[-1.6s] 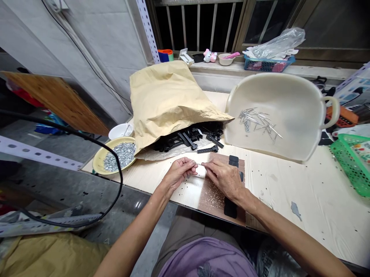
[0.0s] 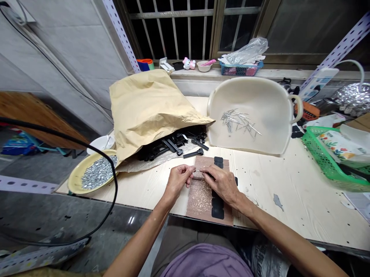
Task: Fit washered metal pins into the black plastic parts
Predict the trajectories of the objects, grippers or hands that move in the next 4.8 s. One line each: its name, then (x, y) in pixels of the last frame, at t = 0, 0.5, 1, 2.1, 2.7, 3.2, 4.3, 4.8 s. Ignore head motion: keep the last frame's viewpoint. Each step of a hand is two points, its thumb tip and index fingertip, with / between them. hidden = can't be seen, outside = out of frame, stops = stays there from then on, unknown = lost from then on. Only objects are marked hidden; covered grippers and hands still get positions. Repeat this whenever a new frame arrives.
thin metal pin: (198, 170) (202, 170) (202, 169) (203, 170) (204, 169) (204, 170) (206, 172) (243, 120)
left hand: (195, 167)/(194, 176) (200, 165)/(198, 175) (199, 166)/(200, 174) (200, 167)/(202, 170) (201, 166)/(203, 168) (202, 168)/(202, 172) (204, 170)/(203, 176) (199, 163)/(198, 166)
right hand: (206, 174)/(201, 172) (208, 174)/(205, 172) (208, 173)/(206, 171) (209, 173)/(206, 173) (209, 171)/(206, 173) (209, 174)/(208, 173) (210, 174)/(209, 175) (237, 139)/(236, 142)

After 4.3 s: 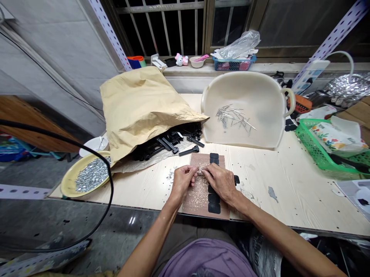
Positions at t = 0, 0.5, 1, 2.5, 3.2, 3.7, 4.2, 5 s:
black plastic part: (236, 179) hidden hidden hidden (240, 167) (242, 171) (238, 171) (237, 178)
thin metal pin: (201, 168) (236, 115) hidden hidden (195, 166) (197, 166) (196, 169) (197, 170)
left hand: (199, 167)/(198, 173) (193, 160)/(193, 164) (198, 162)/(200, 166) (187, 166)/(191, 168) (192, 166)/(193, 168) (194, 166)/(194, 170) (194, 166)/(193, 171) (196, 168)/(195, 173)
right hand: (205, 171)/(205, 172) (230, 135)/(229, 137) unknown

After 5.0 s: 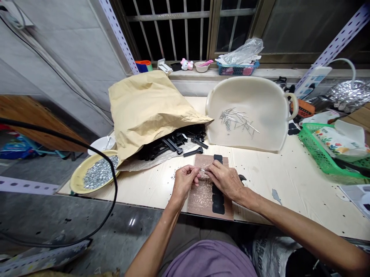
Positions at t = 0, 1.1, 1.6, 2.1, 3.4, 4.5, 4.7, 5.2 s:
black plastic part: (242, 178) (243, 179) (260, 178) (253, 180) (252, 166) hidden hidden hidden
thin metal pin: (202, 170) (205, 172) (221, 168) (217, 186) (219, 167) hidden hidden hidden
left hand: (201, 168)/(200, 173) (203, 170)/(199, 177) (206, 166)/(209, 169) (206, 168)/(207, 166) (204, 168)/(205, 174) (227, 168)/(227, 173) (229, 169)/(229, 175) (228, 175)/(228, 180)
right hand: (207, 172)/(208, 172) (210, 174)/(209, 174) (226, 172)/(224, 171) (226, 177)/(222, 181) (225, 166)/(225, 169) unknown

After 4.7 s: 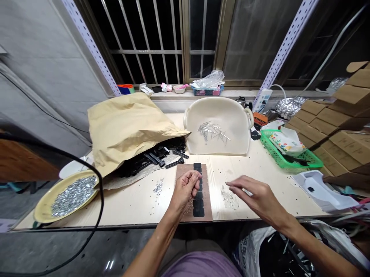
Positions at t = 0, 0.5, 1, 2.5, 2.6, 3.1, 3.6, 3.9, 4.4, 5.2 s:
black plastic part: (175, 163) (175, 163) (175, 163) hidden hidden hidden (198, 174) (200, 173) (206, 178) (251, 197)
thin metal pin: hidden hidden hidden (145, 182) (146, 183) (154, 185) (162, 187) (165, 190) (172, 195) (219, 179)
left hand: (198, 172)/(201, 178) (198, 177)/(201, 182) (179, 181)/(183, 186) (138, 185)/(147, 185) (140, 186)/(149, 185) (150, 186)/(158, 186) (158, 190)/(163, 192) (163, 193)/(167, 194) (156, 187)/(160, 189) (157, 185)/(161, 183)
right hand: (233, 191)/(226, 188) (208, 163)/(204, 167) (190, 168)/(188, 169) (151, 181)/(147, 180) (152, 181)/(148, 180) (159, 184)/(155, 183) (167, 186)/(162, 186) (171, 187)/(167, 188) (180, 192)/(176, 193) (223, 182)/(221, 179)

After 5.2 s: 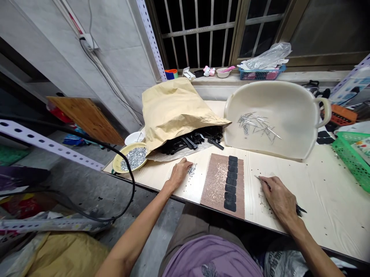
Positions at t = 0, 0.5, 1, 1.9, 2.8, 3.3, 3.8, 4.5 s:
black plastic part: (299, 209) (260, 181) (258, 196) (264, 199) (267, 197) (263, 197) (260, 198) hidden
thin metal pin: (257, 177) (242, 169) (218, 169) (221, 171) (224, 176) (222, 176) (221, 177) (228, 170)
left hand: (191, 166)/(195, 165) (199, 164)/(199, 166) (216, 166)/(214, 167) (219, 170)/(218, 169) (222, 174)/(220, 174) (222, 175)/(220, 175) (220, 174)/(219, 175) (222, 171)/(222, 168)
right hand: (263, 182)/(260, 178) (249, 178)/(243, 170) (225, 175)/(217, 168) (229, 178)/(221, 173) (229, 180)/(227, 178) (227, 180)/(225, 179) (225, 179)/(223, 178) (237, 174)/(234, 173)

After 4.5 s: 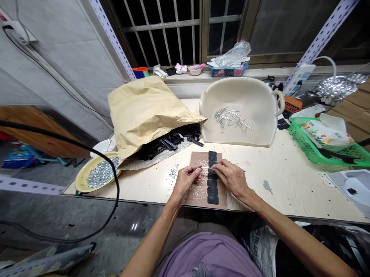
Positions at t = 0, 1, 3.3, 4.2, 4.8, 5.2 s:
black plastic part: hidden (246, 164) outside hidden hidden hidden
black plastic part: (195, 142) (195, 142) (195, 142) (195, 142) (194, 139) (157, 162)
thin metal pin: (207, 167) (215, 173) hidden hidden hidden hidden
left hand: (202, 170)/(202, 167) (201, 166)/(200, 161) (206, 168)/(205, 164) (185, 178)/(192, 164) (170, 161)/(172, 159) (151, 152)/(156, 154)
right hand: (215, 170)/(213, 169) (224, 167)/(222, 169) outside/(350, 271) (296, 204)/(295, 193) (193, 142)/(191, 139) (163, 141)/(164, 142)

